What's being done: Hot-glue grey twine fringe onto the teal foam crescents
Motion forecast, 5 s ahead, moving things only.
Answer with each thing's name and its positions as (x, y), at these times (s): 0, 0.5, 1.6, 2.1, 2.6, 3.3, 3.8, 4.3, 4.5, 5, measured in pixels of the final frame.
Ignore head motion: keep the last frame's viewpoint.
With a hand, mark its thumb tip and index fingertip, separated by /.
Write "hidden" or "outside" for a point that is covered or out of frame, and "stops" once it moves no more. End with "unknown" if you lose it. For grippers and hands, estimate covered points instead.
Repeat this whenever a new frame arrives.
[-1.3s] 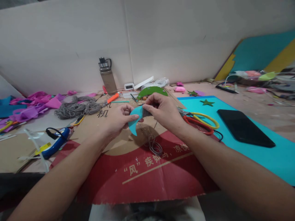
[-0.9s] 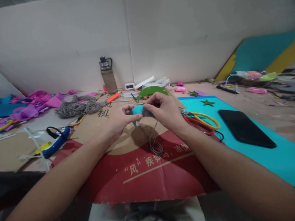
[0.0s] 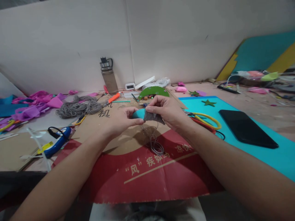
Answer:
teal foam crescent partly wrapped in twine: (144, 115) (143, 117) (124, 100) (123, 97) (121, 96) (121, 97) (122, 98) stops
blue hot glue gun: hidden hidden (153, 108) (154, 107) (153, 103) (150, 94) (147, 96) (149, 95) stops
left hand: (145, 122)/(142, 119) (146, 120)/(142, 120) (128, 106)/(126, 106) (127, 104)/(125, 105) (124, 103)/(123, 104) (123, 104)/(122, 107) (124, 104)/(123, 108) stops
right hand: (144, 108)/(151, 108) (142, 112)/(149, 112) (149, 134)/(152, 140) (153, 110)/(158, 113) unknown

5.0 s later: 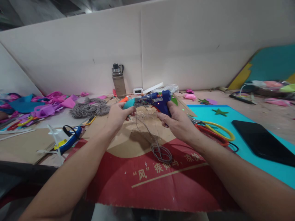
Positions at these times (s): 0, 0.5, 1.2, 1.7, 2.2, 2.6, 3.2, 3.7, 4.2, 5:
blue hot glue gun: (161, 99) (162, 99) (162, 98) (164, 98) (164, 97) (165, 97) (165, 97) (165, 96) (163, 98) (167, 95)
left hand: (135, 109)/(134, 111) (136, 109)/(135, 111) (136, 109)/(134, 110) (136, 109)/(134, 111) (136, 109)/(135, 111) (136, 110)/(135, 111) (134, 108)/(132, 110) (129, 106)/(131, 104) (125, 105)/(130, 104) (130, 107)/(133, 106)
right hand: (157, 112)/(156, 103) (158, 111)/(156, 102) (158, 111)/(157, 102) (159, 110)/(159, 105) (159, 110)/(161, 106) (160, 110)/(161, 107) (160, 109)/(161, 107) (159, 110)/(161, 107) (158, 111)/(160, 109) (161, 108)/(163, 103)

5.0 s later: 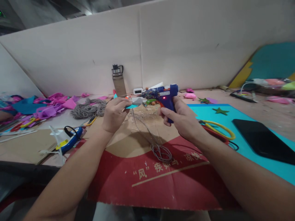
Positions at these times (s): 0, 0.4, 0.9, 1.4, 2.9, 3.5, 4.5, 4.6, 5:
teal foam crescent partly wrapped in twine: (132, 102) (139, 105) (141, 105) (148, 112) (152, 118) (152, 117) (152, 115) (152, 115) (153, 118)
loose strand of grey twine: (160, 151) (160, 151) (162, 151) (165, 150) stops
blue hot glue gun: (166, 95) (166, 107) (169, 110) stops
left hand: (130, 107)/(133, 106) (140, 110)/(137, 111) (139, 110)/(137, 112) (147, 117)/(143, 116) (147, 122)/(145, 123) (147, 121)/(145, 122) (149, 120)/(142, 122) (149, 121)/(142, 122) (150, 122)/(144, 123)
right hand: (160, 108)/(162, 103) (164, 108)/(167, 109) (138, 118)/(142, 116) (157, 106)/(156, 107) (152, 112)/(155, 114) (154, 114)/(158, 116) (158, 107)/(161, 111) (158, 107)/(162, 110) (156, 108)/(160, 112)

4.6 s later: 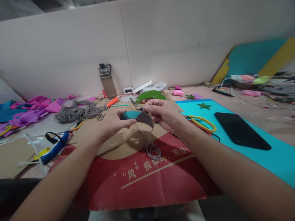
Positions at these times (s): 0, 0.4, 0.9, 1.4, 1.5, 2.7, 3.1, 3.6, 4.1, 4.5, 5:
teal foam crescent partly wrapped in twine: (139, 115) (140, 118) (141, 119) (140, 118) (139, 117) (134, 111) (137, 114) (135, 113) (136, 114) (138, 117) (139, 119)
left hand: (137, 121)/(130, 123) (137, 123)/(132, 124) (139, 124)/(134, 125) (136, 122)/(133, 123) (136, 122)/(134, 122) (136, 116)/(132, 116) (137, 119)/(135, 111) (137, 117)/(133, 110) (138, 119)/(133, 116) (140, 123)/(136, 124) (141, 125)/(136, 128)
right hand: (143, 107)/(148, 110) (141, 108)/(147, 112) (140, 111)/(144, 114) (139, 115)/(142, 117) (140, 116)/(142, 117) (142, 107)/(142, 114) (136, 110)/(140, 115) (137, 109)/(139, 113) (138, 108)/(140, 114) (138, 109)/(143, 117) (138, 110)/(144, 120)

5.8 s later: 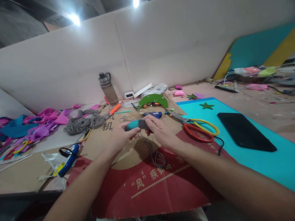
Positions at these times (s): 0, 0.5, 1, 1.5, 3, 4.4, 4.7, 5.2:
teal foam crescent partly wrapped in twine: (139, 124) (140, 126) (139, 125) (134, 133) (142, 114) (139, 113) (133, 110) (123, 104)
left hand: (141, 128)/(136, 132) (141, 131)/(138, 133) (137, 128)/(138, 127) (131, 131)/(137, 131) (139, 128)/(137, 129) (137, 121)/(135, 124) (132, 119)/(130, 120) (122, 114)/(120, 115)
right hand: (145, 118)/(144, 127) (140, 127)/(143, 126) (141, 130)/(141, 123) (143, 131)/(139, 125) (144, 123)/(147, 125) (147, 117)/(148, 123) (143, 122)/(144, 135) (154, 118)/(161, 123)

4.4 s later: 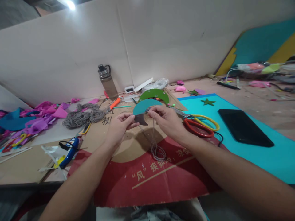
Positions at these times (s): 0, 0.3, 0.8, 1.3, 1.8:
teal foam crescent partly wrapped in twine: (141, 107) (134, 104) (124, 98) (120, 98) (122, 100)
loose strand of grey twine: (158, 150) (157, 150) (155, 151) (154, 150) (150, 147)
blue hot glue gun: (157, 109) (157, 109) (156, 111) (157, 101) (149, 106)
left hand: (138, 115)/(135, 118) (133, 113)/(130, 114) (122, 108)/(121, 109) (119, 107)/(117, 110) (121, 108)/(120, 111)
right hand: (149, 111)/(149, 117) (144, 116)/(145, 130) (154, 113)/(161, 118) (157, 113)/(156, 107) (147, 118)/(146, 109)

